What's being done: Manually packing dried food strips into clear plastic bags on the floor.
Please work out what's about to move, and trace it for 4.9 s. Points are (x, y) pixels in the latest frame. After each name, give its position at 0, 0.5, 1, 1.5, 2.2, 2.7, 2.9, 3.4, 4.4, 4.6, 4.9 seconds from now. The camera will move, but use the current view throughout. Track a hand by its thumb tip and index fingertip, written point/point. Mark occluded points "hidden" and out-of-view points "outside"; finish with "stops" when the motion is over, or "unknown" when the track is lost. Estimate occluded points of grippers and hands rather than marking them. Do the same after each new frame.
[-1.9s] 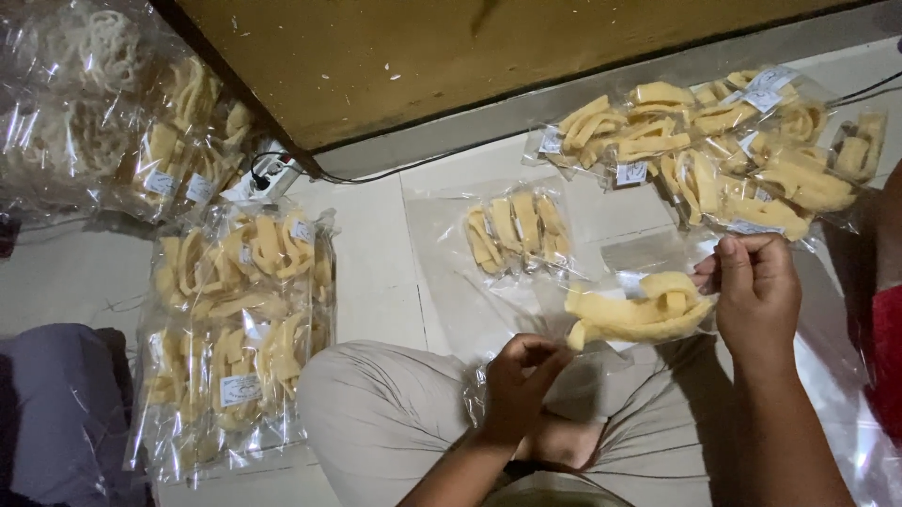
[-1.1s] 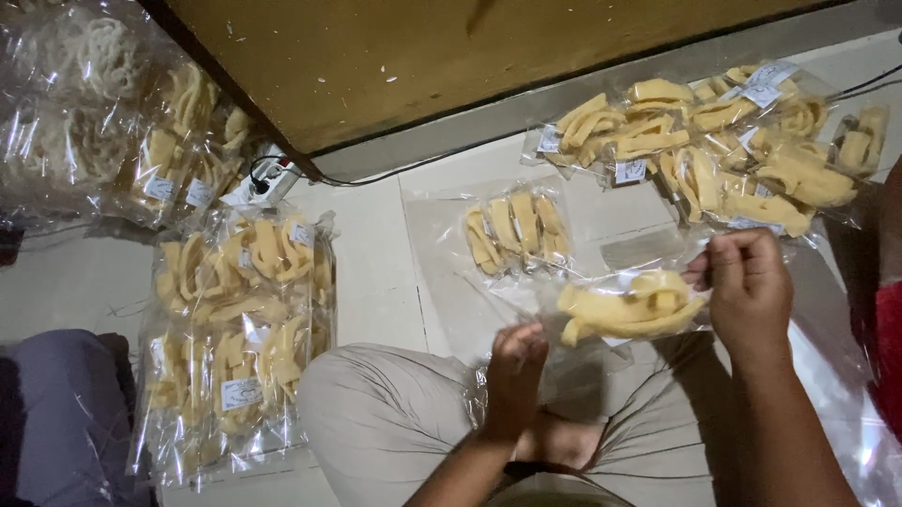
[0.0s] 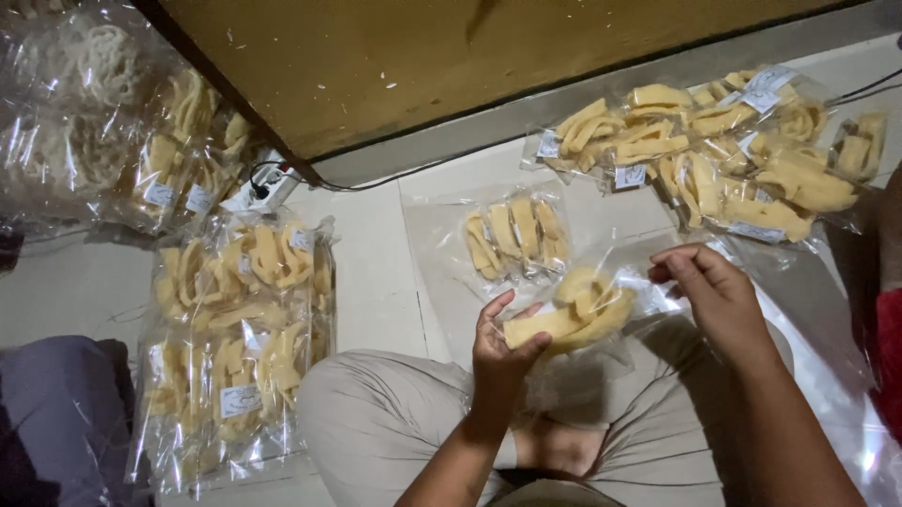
small clear packet of yellow food strips: (575, 314) (562, 316) (540, 325) (543, 343) (561, 358) (532, 315) (509, 307) (505, 304) (486, 305) (487, 307) (497, 327)
small clear packet of yellow food strips: (586, 128) (586, 128) (586, 128) (586, 128) (586, 128) (586, 128) (586, 128) (575, 131) (535, 314) (538, 321) (549, 325)
left hand: (545, 342)/(514, 296) (539, 345)/(506, 301) (520, 357)/(484, 313) (532, 351)/(522, 310) (540, 338)/(544, 325) (523, 335)/(521, 300) (504, 317)/(498, 287) (500, 313)/(500, 292) (466, 317)/(490, 297) (468, 330)/(496, 309) (478, 349)/(510, 318)
right hand: (675, 261)/(656, 263) (645, 282)/(640, 276) (602, 288)/(599, 288) (573, 346)/(577, 350) (586, 340)/(590, 337) (578, 209)/(571, 203) (573, 206)/(570, 189) (579, 177)/(579, 157) (618, 407)/(611, 401) (613, 388)/(622, 360) (559, 377)/(565, 291)

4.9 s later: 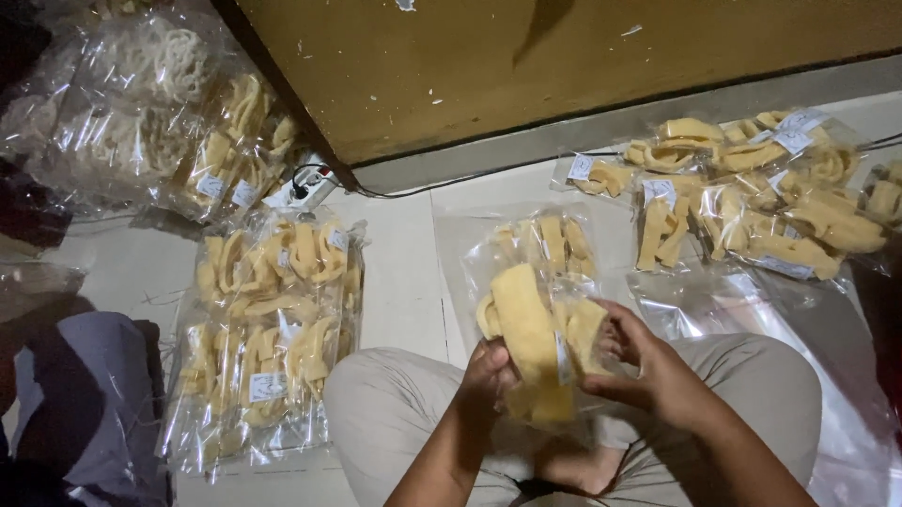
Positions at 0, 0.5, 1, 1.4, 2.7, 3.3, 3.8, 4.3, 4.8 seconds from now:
small clear packet of yellow food strips: (524, 338) (564, 372) (580, 371) (509, 352) (589, 389) (713, 362) (680, 367) (645, 301) (641, 317)
small clear packet of yellow food strips: (581, 338) (598, 348) (599, 336) (614, 319) (609, 375) (727, 348) (698, 349) (663, 288) (659, 301)
large clear plastic bag holding food packets: (536, 261) (536, 261) (536, 261) (536, 261) (536, 261) (536, 261) (532, 291) stops
left hand: (505, 358)/(536, 331) (550, 396)/(561, 339) (564, 387)/(565, 343) (488, 365)/(507, 339) (584, 387)/(537, 305) (577, 402)/(569, 347) (554, 392)/(561, 362) (537, 335)/(538, 322) (537, 340)/(550, 297)
right hand: (585, 391)/(591, 308) (598, 365)/(597, 323) (615, 371)/(606, 333) (638, 336)/(628, 341) (608, 414)/(606, 325) (730, 387)/(719, 332) (717, 381)/(678, 345) (656, 318)/(668, 275) (643, 356)/(676, 291)

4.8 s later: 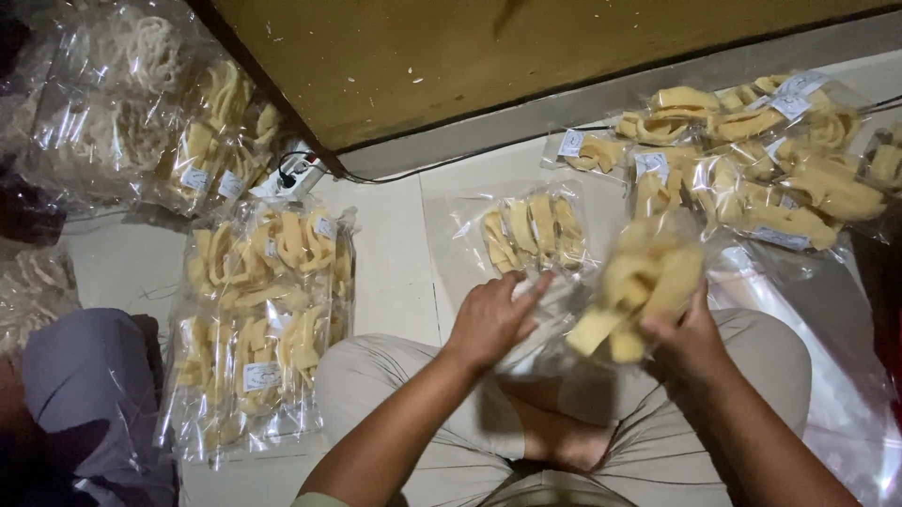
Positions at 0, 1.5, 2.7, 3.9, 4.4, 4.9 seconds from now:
small clear packet of yellow food strips: (637, 293) (561, 382) (556, 369) (558, 286) (539, 303) (542, 303)
small clear packet of yellow food strips: (654, 276) (572, 377) (572, 362) (566, 261) (552, 289) hidden
left hand: (531, 319)/(544, 275) (493, 326)/(512, 297) (485, 356)/(497, 296) (562, 388)/(580, 347) (470, 297)/(453, 314) (494, 301)/(489, 316)
right hand: (638, 333)/(673, 266) (581, 400)/(578, 342) (580, 381)/(591, 350) (579, 284)/(579, 234) (549, 291)/(550, 295) (556, 325)/(538, 282)

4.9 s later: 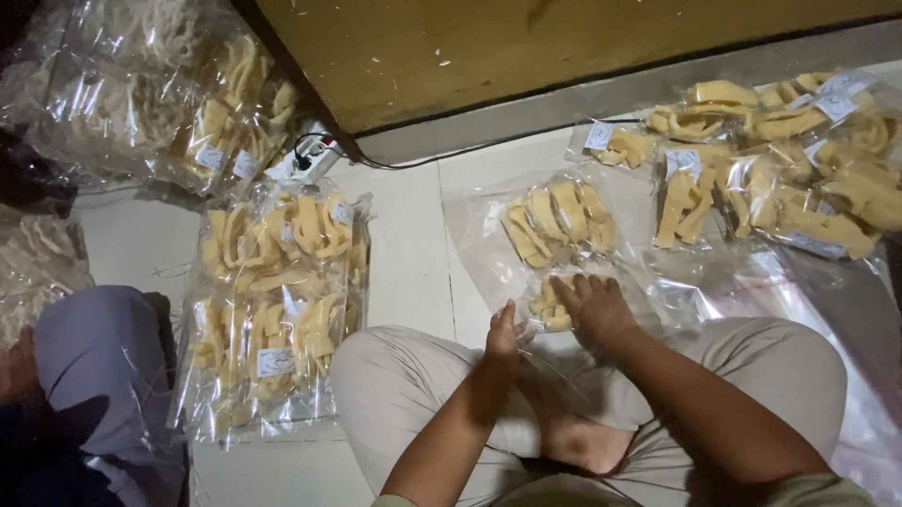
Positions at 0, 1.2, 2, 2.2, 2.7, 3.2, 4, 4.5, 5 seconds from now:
small clear packet of yellow food strips: (558, 301) (519, 276) (507, 258) (509, 253) (493, 235) (500, 238) (498, 237) (493, 228) (485, 237)
small clear packet of yellow food strips: hidden (533, 258) (525, 243) (526, 235) (512, 220) (520, 223) stops
left hand: (509, 297)/(502, 311) (478, 253)/(465, 270) (491, 251)/(469, 263) (499, 249)/(469, 260) (510, 257)/(478, 265) (502, 228)/(461, 226) (506, 231)/(459, 230) (510, 230)/(463, 218) (565, 239)/(563, 216)
right hand: (572, 325)/(555, 280) (535, 309)/(553, 289) (517, 314)/(530, 307) (520, 304)/(522, 304) (498, 295)/(504, 270) (566, 281)/(565, 280) (561, 273)/(567, 269) (545, 281)/(540, 287) (551, 284)/(559, 284)

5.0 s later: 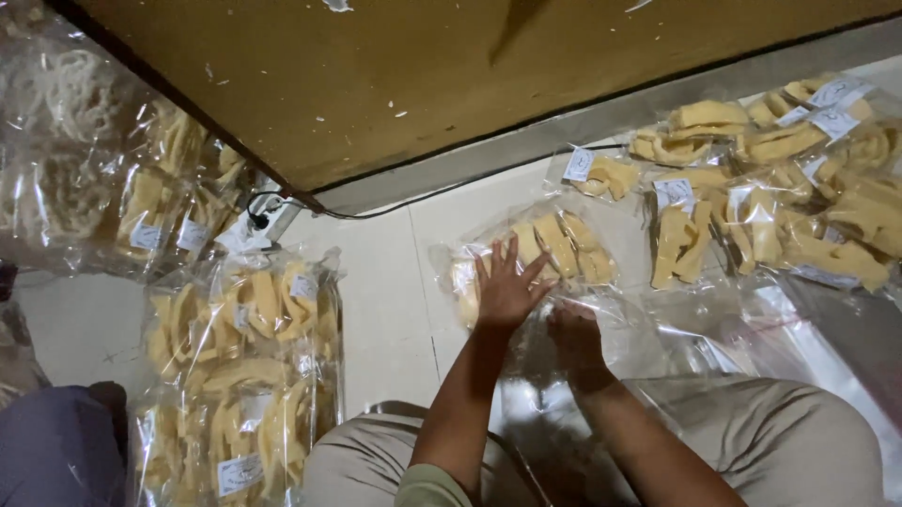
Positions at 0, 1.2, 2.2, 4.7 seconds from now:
small clear packet of yellow food strips: (468, 287) hidden (491, 292) (491, 292)
large clear plastic bag holding food packets: (550, 303) (540, 324) (547, 316) hidden
left hand: (557, 284)/(551, 255) (504, 293)/(495, 262) (455, 277)/(422, 273) (692, 398)/(681, 402)
right hand: (546, 320)/(554, 319) (573, 332)/(580, 314) (575, 431)/(563, 391) unknown

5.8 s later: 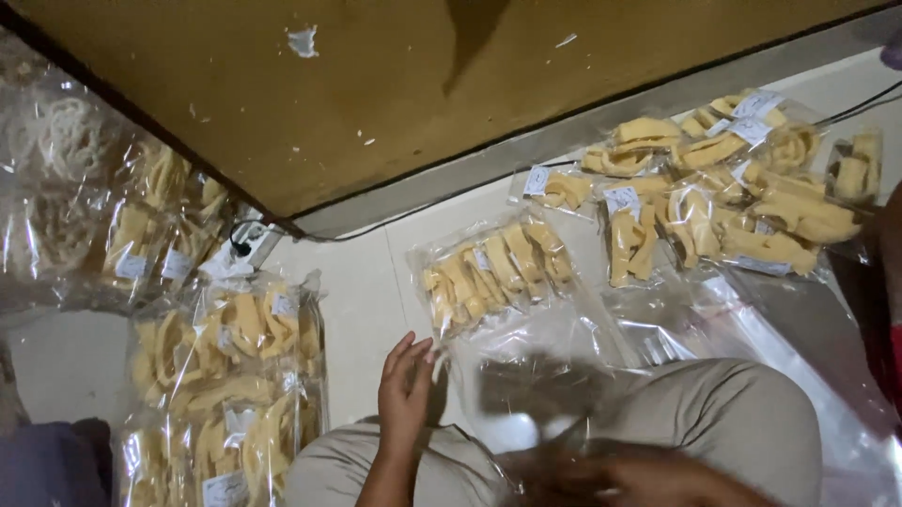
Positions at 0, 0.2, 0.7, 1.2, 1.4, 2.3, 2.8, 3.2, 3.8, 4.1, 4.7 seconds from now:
large clear plastic bag holding food packets: (514, 318) (514, 317) (514, 317) (511, 315) (519, 313) (496, 305) (496, 305) (496, 305) (497, 314) (500, 307) (493, 294)
small clear packet of yellow food strips: (631, 242) (631, 242) (634, 248) (628, 236) (606, 250) (572, 333) (582, 434) (653, 447) (558, 360) (530, 335) (488, 294)
left hand: (434, 358)/(434, 345) (432, 350)/(432, 335) (437, 354)/(434, 341) (434, 297)/(414, 311) (441, 281)/(419, 294) (546, 384)/(536, 337) (552, 439)/(564, 430) (513, 424)/(533, 402) (527, 399)/(546, 382) (525, 394)/(543, 379) (551, 408)/(563, 384)
right hand: (587, 473)/(558, 467) (667, 356)/(640, 361) (631, 259)/(664, 238) (628, 245)/(644, 240) (611, 249)/(611, 263) (590, 342)/(580, 344) (611, 447)/(605, 409) (641, 471)/(652, 419) (529, 374)/(516, 350) (543, 342)/(537, 308) (505, 305)/(501, 281)

